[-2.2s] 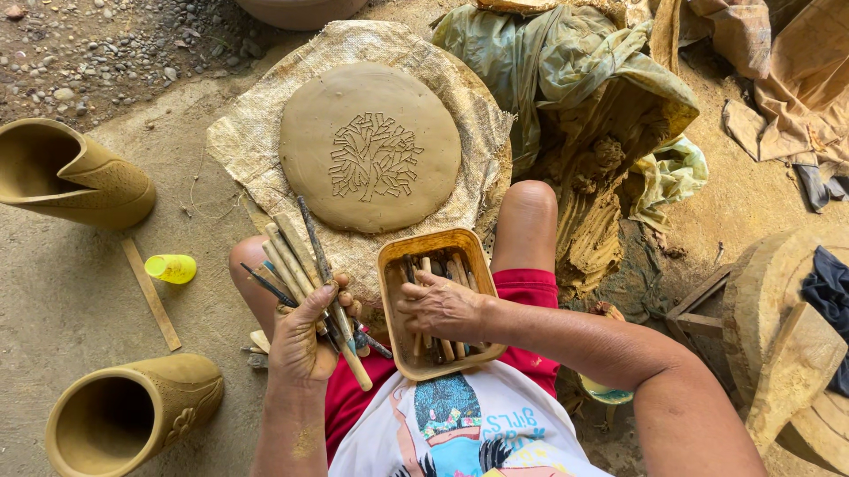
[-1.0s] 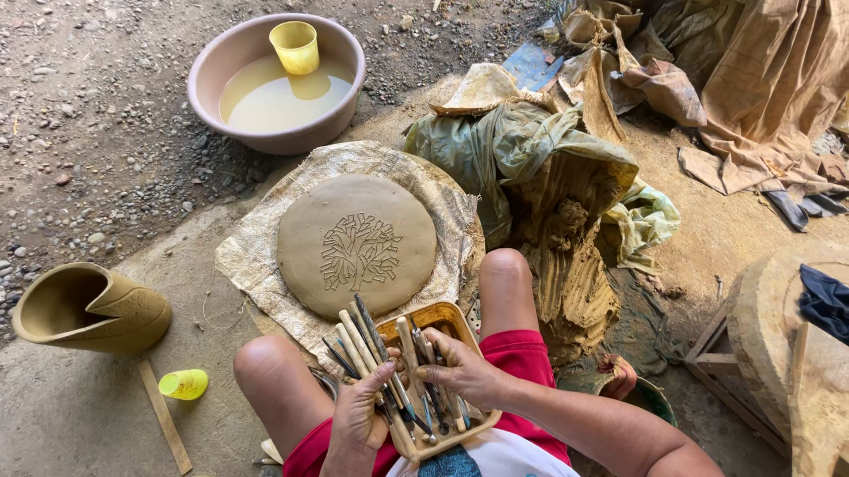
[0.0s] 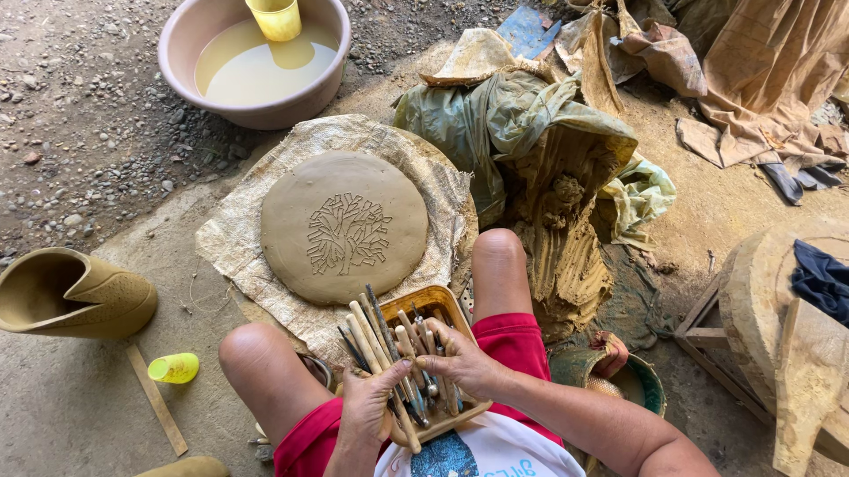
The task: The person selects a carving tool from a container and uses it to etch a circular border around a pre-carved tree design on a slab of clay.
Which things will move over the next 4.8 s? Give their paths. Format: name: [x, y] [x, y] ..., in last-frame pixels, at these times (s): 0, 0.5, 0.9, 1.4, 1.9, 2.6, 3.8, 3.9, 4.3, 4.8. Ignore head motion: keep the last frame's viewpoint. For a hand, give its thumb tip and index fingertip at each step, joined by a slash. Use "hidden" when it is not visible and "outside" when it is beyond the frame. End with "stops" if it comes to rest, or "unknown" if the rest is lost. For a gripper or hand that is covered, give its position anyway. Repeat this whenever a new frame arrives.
tan plastic tool container: [427, 363] [427, 363] [427, 363] [429, 361] outside outside hidden hidden hidden hidden
wooden-handled carving tool: hidden [417, 351] [486, 345] [505, 341] [545, 303] [480, 317] [439, 354] [437, 353] [464, 293] [465, 252]
bundle of long sculpting tools: [378, 355] [379, 359] [429, 366] [429, 361] outside outside hidden hidden hidden hidden
left hand: [405, 362]/[388, 345] [400, 357]/[396, 348] [419, 349]/[428, 346] [386, 378]/[366, 365] outside outside [418, 334]/[414, 337] [413, 334]/[410, 335] [319, 323]/[253, 343] [318, 319]/[264, 338]
right hand: [415, 359]/[406, 339] [433, 350]/[427, 315] [478, 310]/[461, 282] [496, 355]/[480, 303] [545, 281]/[540, 236] [473, 305]/[470, 293] [437, 364]/[425, 333] [429, 372]/[418, 330] [447, 298]/[436, 294] [449, 251]/[447, 243]

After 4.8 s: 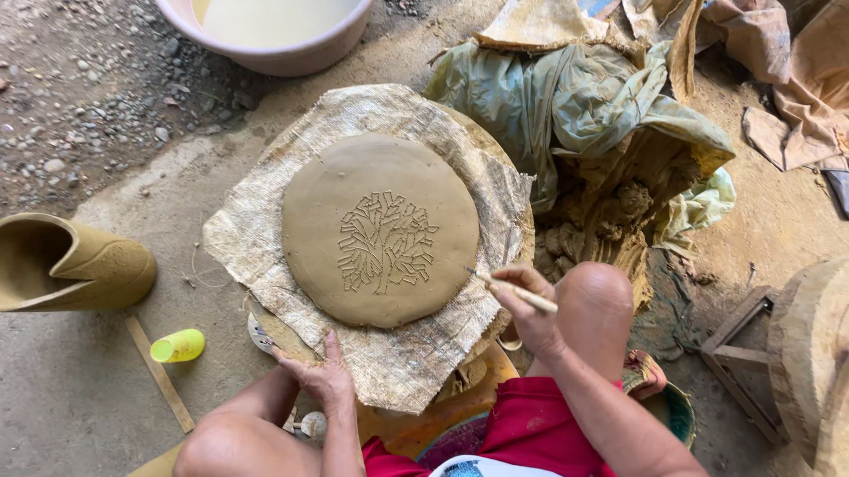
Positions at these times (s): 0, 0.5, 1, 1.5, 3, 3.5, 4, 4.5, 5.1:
wooden-handled carving tool: [515, 291] [490, 225] [483, 227] [476, 224] [466, 219] [458, 209] [458, 210] [506, 201] [463, 259]
clay-stained woven sack sheet: [371, 245] [375, 236] [376, 230] [373, 228] [367, 235] stops
round pottery turntable: [387, 245] [386, 238] [385, 233] [383, 230] [374, 235] stops
left hand: [331, 332]/[269, 349] [308, 314]/[261, 318] [297, 296]/[269, 296] [296, 293]/[266, 294] [299, 295]/[268, 293] [299, 293]/[266, 294] [298, 295]/[268, 295] [299, 295]/[262, 300] outside
right hand: [495, 288]/[494, 277] [471, 221]/[473, 217] [466, 221]/[468, 217] [462, 219]/[464, 215] [453, 216]/[455, 215] [446, 209]/[448, 211] [445, 210]/[446, 210] [488, 187]/[488, 186] [424, 360]/[385, 355]

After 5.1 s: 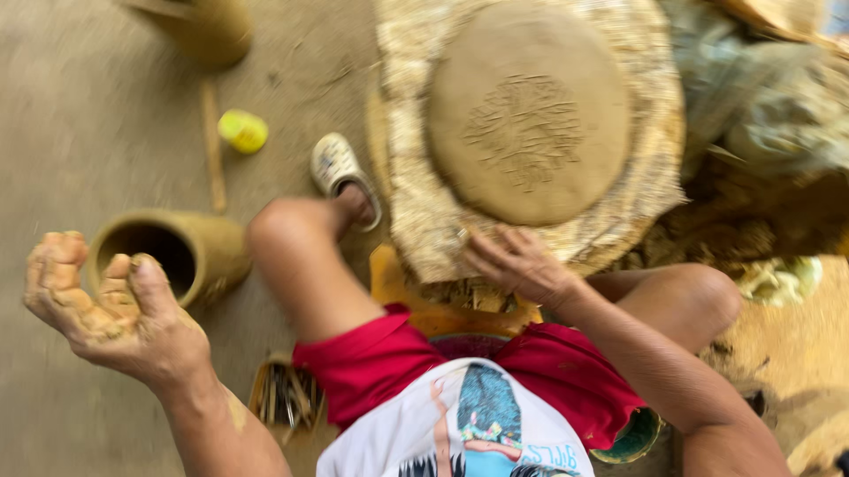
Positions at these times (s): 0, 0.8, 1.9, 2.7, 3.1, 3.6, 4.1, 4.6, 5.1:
tan plastic tool container: [287, 396] [287, 396] [287, 396] hidden hidden [236, 460] [131, 415] [199, 349] [395, 355]
wooden-handled carving tool: [593, 202] [493, 242] [510, 259] [501, 234] [502, 226] [477, 215] [472, 219] [487, 232] [487, 232]
bundle of long sculpting tools: [285, 397] [285, 397] [285, 397] hidden hidden [233, 467] [220, 419] [203, 358] [386, 350]
left hand: [145, 254]/[93, 243] [311, 323]/[303, 318] [318, 321]/[316, 299] [322, 323]/[307, 306] [284, 326]/[281, 319] [200, 402]/[203, 395] [145, 359]/[154, 345] [140, 341]/[146, 317] [344, 330]/[342, 320]
right hand: [490, 272]/[463, 248] [521, 273]/[495, 251] [536, 289]/[508, 265] [527, 265]/[500, 240] [529, 262]/[502, 237] [511, 249]/[496, 226] [497, 245]/[489, 223] [588, 205]/[596, 189] [583, 344]/[586, 331]

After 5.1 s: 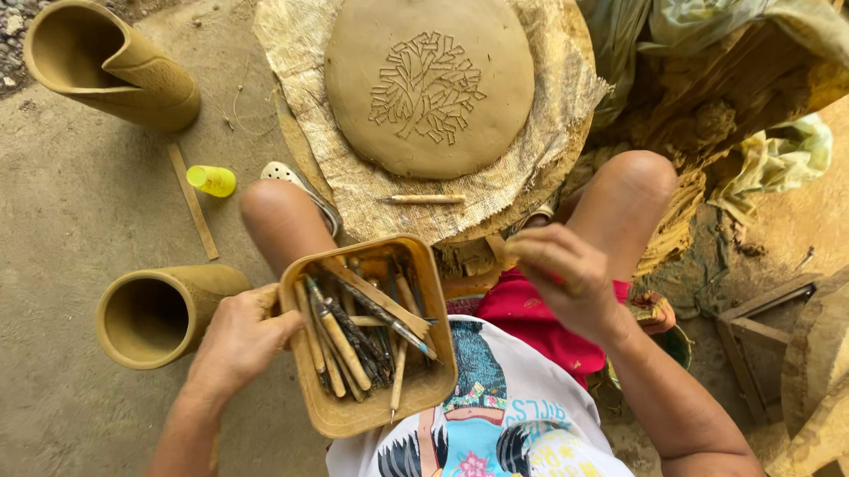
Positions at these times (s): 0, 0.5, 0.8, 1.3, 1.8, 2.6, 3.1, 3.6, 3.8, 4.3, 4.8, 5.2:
tan plastic tool container: [369, 335] [346, 324] [341, 330] [340, 331] [341, 332] [354, 332] [358, 321] [344, 324] [327, 328] [278, 448] [319, 419] [302, 401]
bundle of long sculpting tools: [356, 331] [318, 321] [302, 308] [330, 319] [335, 322] [339, 321] [328, 314] [326, 321] [307, 327] [279, 441] [314, 416] [298, 399]
left hand: [295, 317]/[298, 311] [276, 293]/[286, 281] [353, 331]/[341, 291] [347, 383]/[338, 349] [391, 370]/[335, 306] [431, 369]/[431, 319] [361, 340]/[367, 294] [311, 357]/[282, 330] [308, 346]/[289, 323] outside [343, 436]/[330, 455] [354, 312]/[336, 297]
right hand: [519, 260]/[511, 244] [448, 313]/[414, 301] [440, 316]/[414, 306] [440, 323]/[417, 308] [436, 326]/[415, 311] [449, 316]/[422, 298] [454, 301]/[429, 276] [447, 300]/[421, 284] [438, 304]/[412, 290] [437, 255]/[431, 235] [436, 243]/[424, 228] [453, 242]/[445, 236]

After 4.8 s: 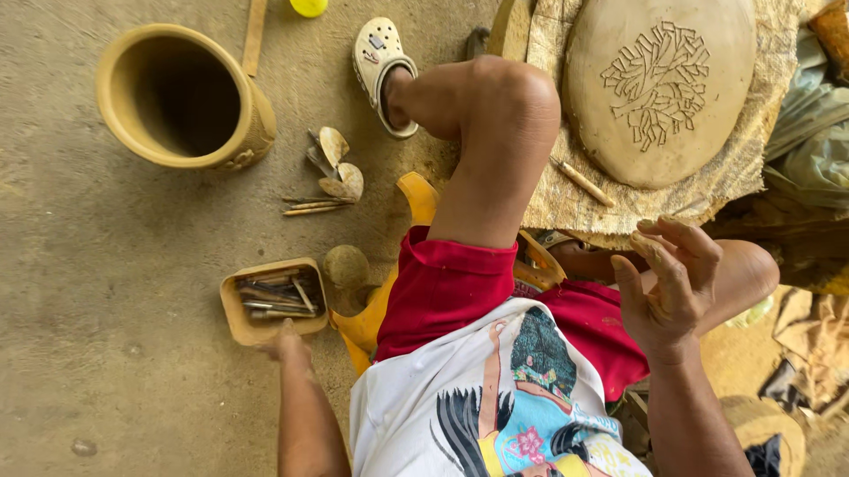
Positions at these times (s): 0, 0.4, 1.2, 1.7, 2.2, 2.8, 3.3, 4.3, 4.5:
squarish pale scraper: [332, 144] [332, 144] [344, 110] [335, 86] stops
rounded pale scraper: [349, 180] [349, 180] [370, 159] [385, 237] [366, 195] [340, 138] hidden hidden hidden
left hand: [275, 327]/[249, 337] [363, 225]/[355, 199] [340, 183]/[366, 149] [376, 269]/[372, 238] [398, 269]/[402, 259] [344, 159]/[334, 145] [377, 252]/[359, 216] [371, 248]/[353, 223] [368, 242]/[350, 223]
right hand: [616, 254]/[637, 240] [625, 262]/[638, 256] [624, 231]/[641, 226] [629, 234]/[644, 229] [632, 238]/[645, 231] [652, 238]/[660, 228] [619, 308]/[623, 298] [637, 288]/[650, 275] [638, 308]/[645, 297]

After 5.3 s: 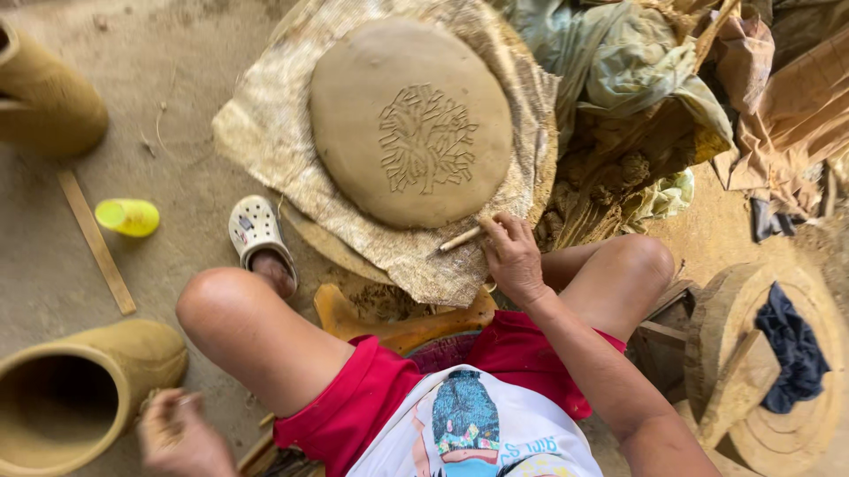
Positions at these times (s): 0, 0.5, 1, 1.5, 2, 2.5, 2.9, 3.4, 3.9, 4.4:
wooden-handled carving tool: [462, 238] [524, 233] [532, 221] [623, 108] [622, 78] [571, 155] [384, 294] [362, 291] [441, 271] [529, 248]
round clay slab with tree design: [410, 123] [401, 138] [414, 125] [407, 113] [399, 98] [405, 125] [382, 190] stops
clay-stained woven sack sheet: [398, 139] [395, 151] [425, 132] [420, 128] [412, 108] [386, 142] [360, 192] stops
left hand: [187, 395]/[173, 390] [258, 184]/[183, 189] [299, 165]/[253, 140] [273, 98]/[207, 57] [235, 64]/outside [311, 252]/[291, 221] [454, 310]/[439, 281] unknown
right hand: [484, 240]/[483, 222] [527, 251]/[532, 236] [517, 237]/[524, 243] [586, 142]/[597, 145] [584, 102]/[598, 105] [553, 177]/[558, 177] [428, 321]/[424, 304] [392, 321]/[397, 294] [420, 339]/[430, 296] [510, 256]/[527, 239]

